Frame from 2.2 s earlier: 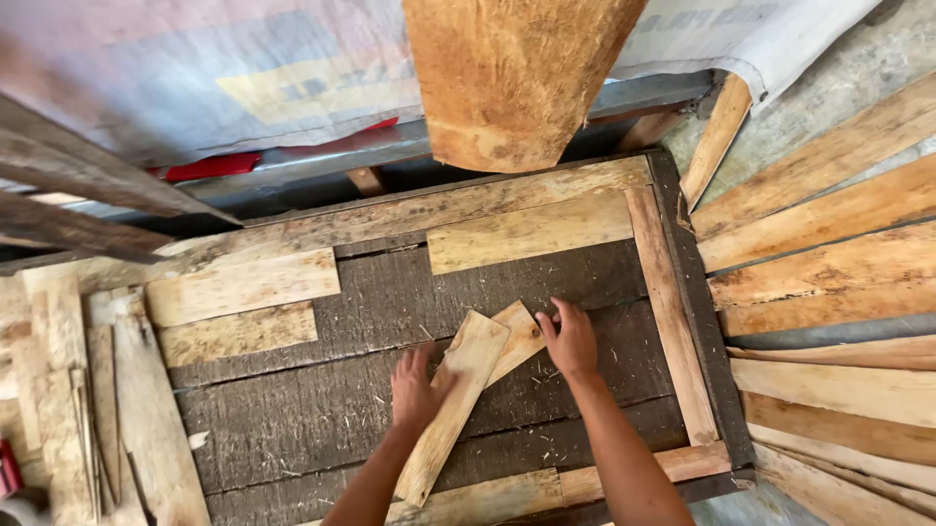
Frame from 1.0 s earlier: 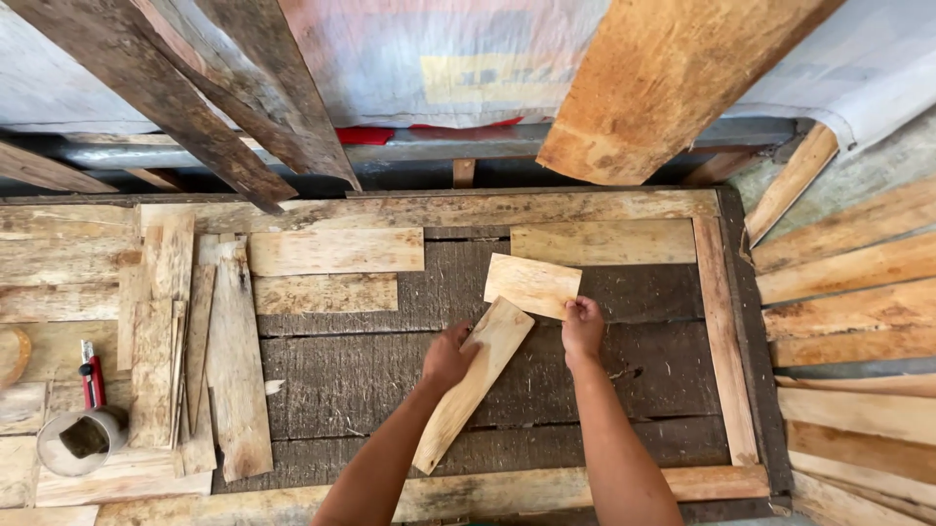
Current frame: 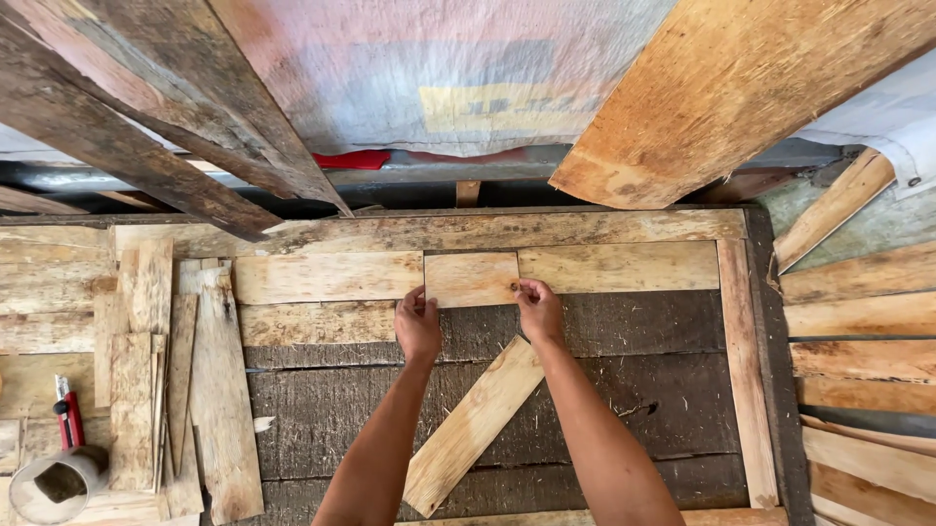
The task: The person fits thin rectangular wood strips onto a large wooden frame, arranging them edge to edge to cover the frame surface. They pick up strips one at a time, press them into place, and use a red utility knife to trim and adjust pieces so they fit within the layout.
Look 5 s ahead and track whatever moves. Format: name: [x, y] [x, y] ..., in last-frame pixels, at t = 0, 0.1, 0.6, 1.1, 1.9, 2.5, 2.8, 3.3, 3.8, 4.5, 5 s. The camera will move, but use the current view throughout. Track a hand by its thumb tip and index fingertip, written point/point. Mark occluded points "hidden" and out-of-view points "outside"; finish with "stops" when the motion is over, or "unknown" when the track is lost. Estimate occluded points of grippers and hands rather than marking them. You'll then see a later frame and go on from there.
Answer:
right hand: [517, 291]/[520, 283] [518, 293]/[519, 281] [517, 294]/[519, 283] [505, 305]/[528, 276] stops

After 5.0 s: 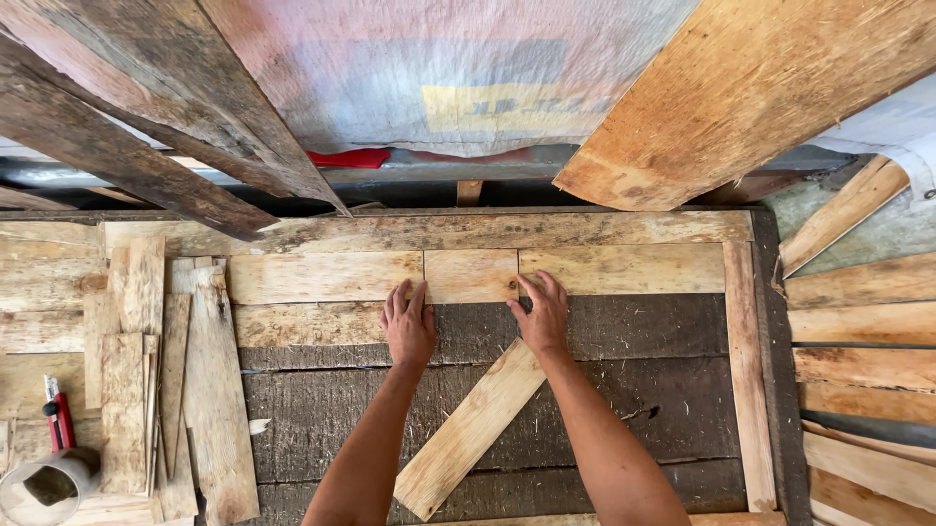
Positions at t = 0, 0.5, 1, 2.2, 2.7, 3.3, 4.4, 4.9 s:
red utility knife: [58, 416] [58, 416] [58, 416] [58, 416] [58, 416] [58, 416] [38, 404] [11, 384]
left hand: [428, 307]/[422, 282] [428, 308]/[421, 282] [426, 310]/[419, 286] [403, 449]/[375, 411] [402, 453]/[376, 408] [299, 457]/[300, 434] [5, 426]/outside outside
right hand: [507, 303]/[519, 276] [507, 304]/[521, 276] [508, 307]/[529, 274] [469, 444]/[472, 405] [468, 442]/[468, 403] [342, 434]/[347, 416] [26, 451]/[36, 425] [59, 445]/[69, 424]

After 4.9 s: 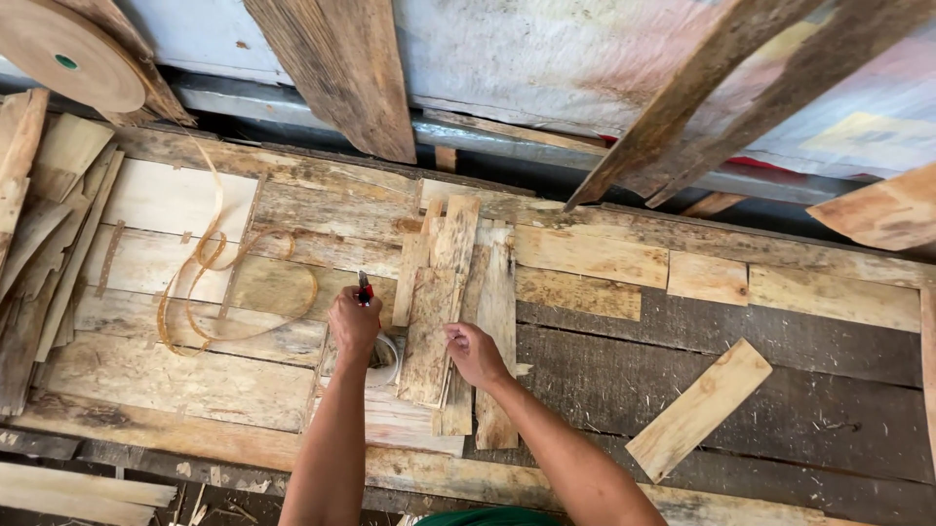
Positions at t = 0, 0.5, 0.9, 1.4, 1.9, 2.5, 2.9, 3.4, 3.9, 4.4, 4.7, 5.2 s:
red utility knife: [364, 295] [377, 313] [380, 312] [442, 317] [551, 360] [694, 364] [741, 321] [742, 305] [750, 300] [722, 312] [709, 302] [703, 299]
left hand: [375, 299]/[360, 291] [380, 304]/[366, 300] [381, 300]/[365, 296] [443, 306]/[433, 302] [559, 355]/[547, 348] [678, 372]/[666, 353] [697, 333]/[688, 311] [693, 306]/[699, 277] [690, 297]/[697, 277] [693, 281]/[692, 280] stops
right hand: [446, 342]/[445, 328] [399, 365]/[410, 341] [390, 371]/[391, 363] [460, 336]/[471, 322] [560, 371]/[555, 356] [713, 375]/[710, 369] [765, 333]/[765, 325] [769, 313]/[769, 303] [778, 309]/[779, 298] [755, 310]/[744, 310] [742, 300]/[733, 301] [736, 295]/[728, 293]

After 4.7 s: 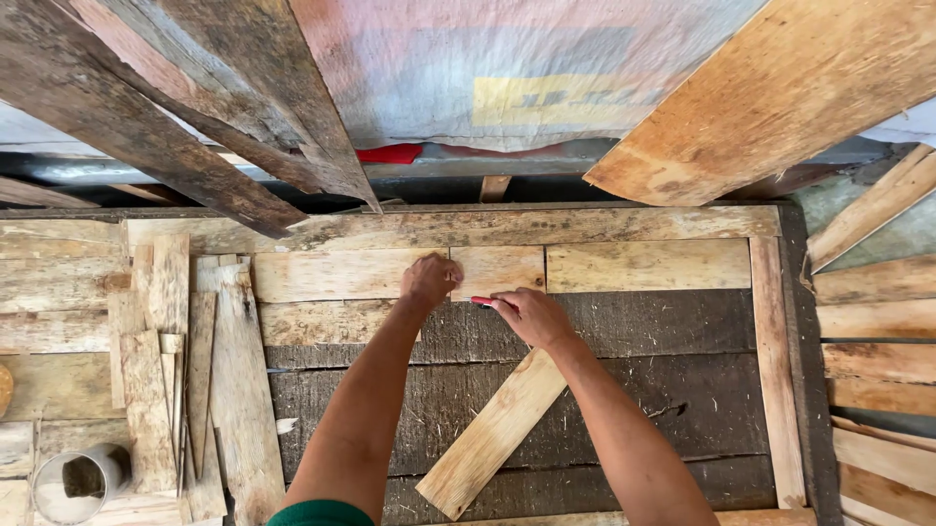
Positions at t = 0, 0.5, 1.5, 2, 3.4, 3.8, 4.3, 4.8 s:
red utility knife: [488, 301] [480, 298] [479, 296] [479, 298] [477, 294] [485, 293] [491, 294] [516, 293]
right hand: [494, 305]/[497, 302] [485, 301]/[488, 295] [483, 297]/[488, 292] [483, 300]/[486, 296] [481, 296]/[487, 301] [491, 295]/[494, 297] [496, 296]/[500, 299] [521, 295]/[530, 305]

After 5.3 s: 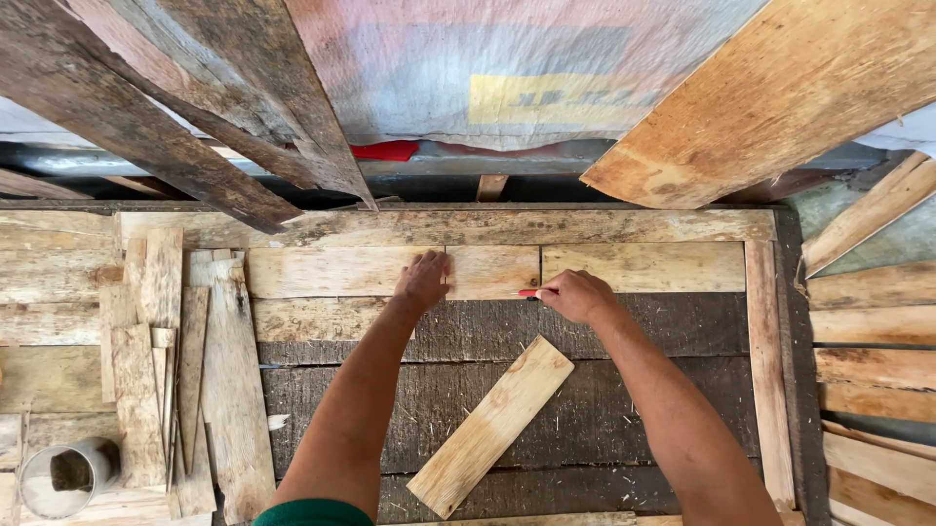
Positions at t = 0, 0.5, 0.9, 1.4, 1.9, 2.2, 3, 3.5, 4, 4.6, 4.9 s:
red utility knife: [534, 294] [548, 293] [550, 293] [551, 298] [552, 299] [558, 297] [521, 298] [523, 297] [523, 297] [539, 297] [549, 297]
left hand: [453, 291]/[447, 273] [453, 290]/[446, 273] [452, 290]/[446, 274] [473, 299]/[473, 282] stops
right hand: [540, 296]/[547, 303] [557, 296]/[560, 303] [556, 294]/[560, 298] [556, 306]/[558, 296] [556, 307]/[561, 292] [564, 302]/[567, 297] [526, 303]/[530, 299] [528, 302]/[532, 298] [528, 300]/[534, 300] [543, 302]/[548, 301] [553, 301]/[556, 297]

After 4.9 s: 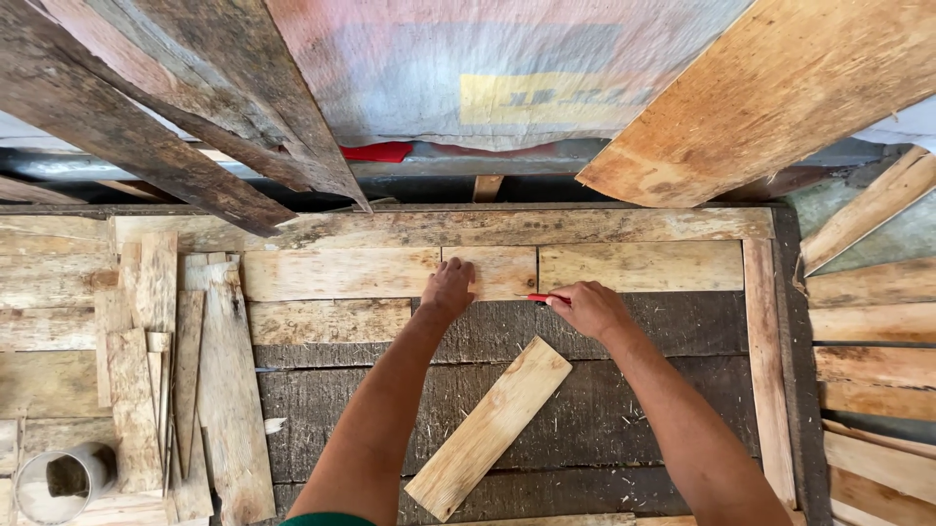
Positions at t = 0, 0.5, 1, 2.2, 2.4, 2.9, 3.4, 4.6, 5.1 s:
red utility knife: [544, 298] [549, 298] [554, 298] [568, 323] [566, 322] [567, 322] [570, 321] [529, 295] [539, 293]
left hand: [475, 300]/[470, 278] [473, 300]/[470, 280] [475, 299]/[470, 279] [457, 308]/[469, 290] [446, 311]/[467, 296] [451, 304]/[464, 294] [451, 310]/[469, 300] [450, 310]/[476, 301] [456, 300]/[475, 298]
right hand: [548, 302]/[551, 298] [554, 302]/[557, 301] [558, 301]/[561, 299] [574, 326]/[573, 322] [569, 328]/[572, 324] [569, 328]/[573, 324] [572, 326]/[575, 324] [547, 302]/[528, 286] [542, 309]/[542, 292]

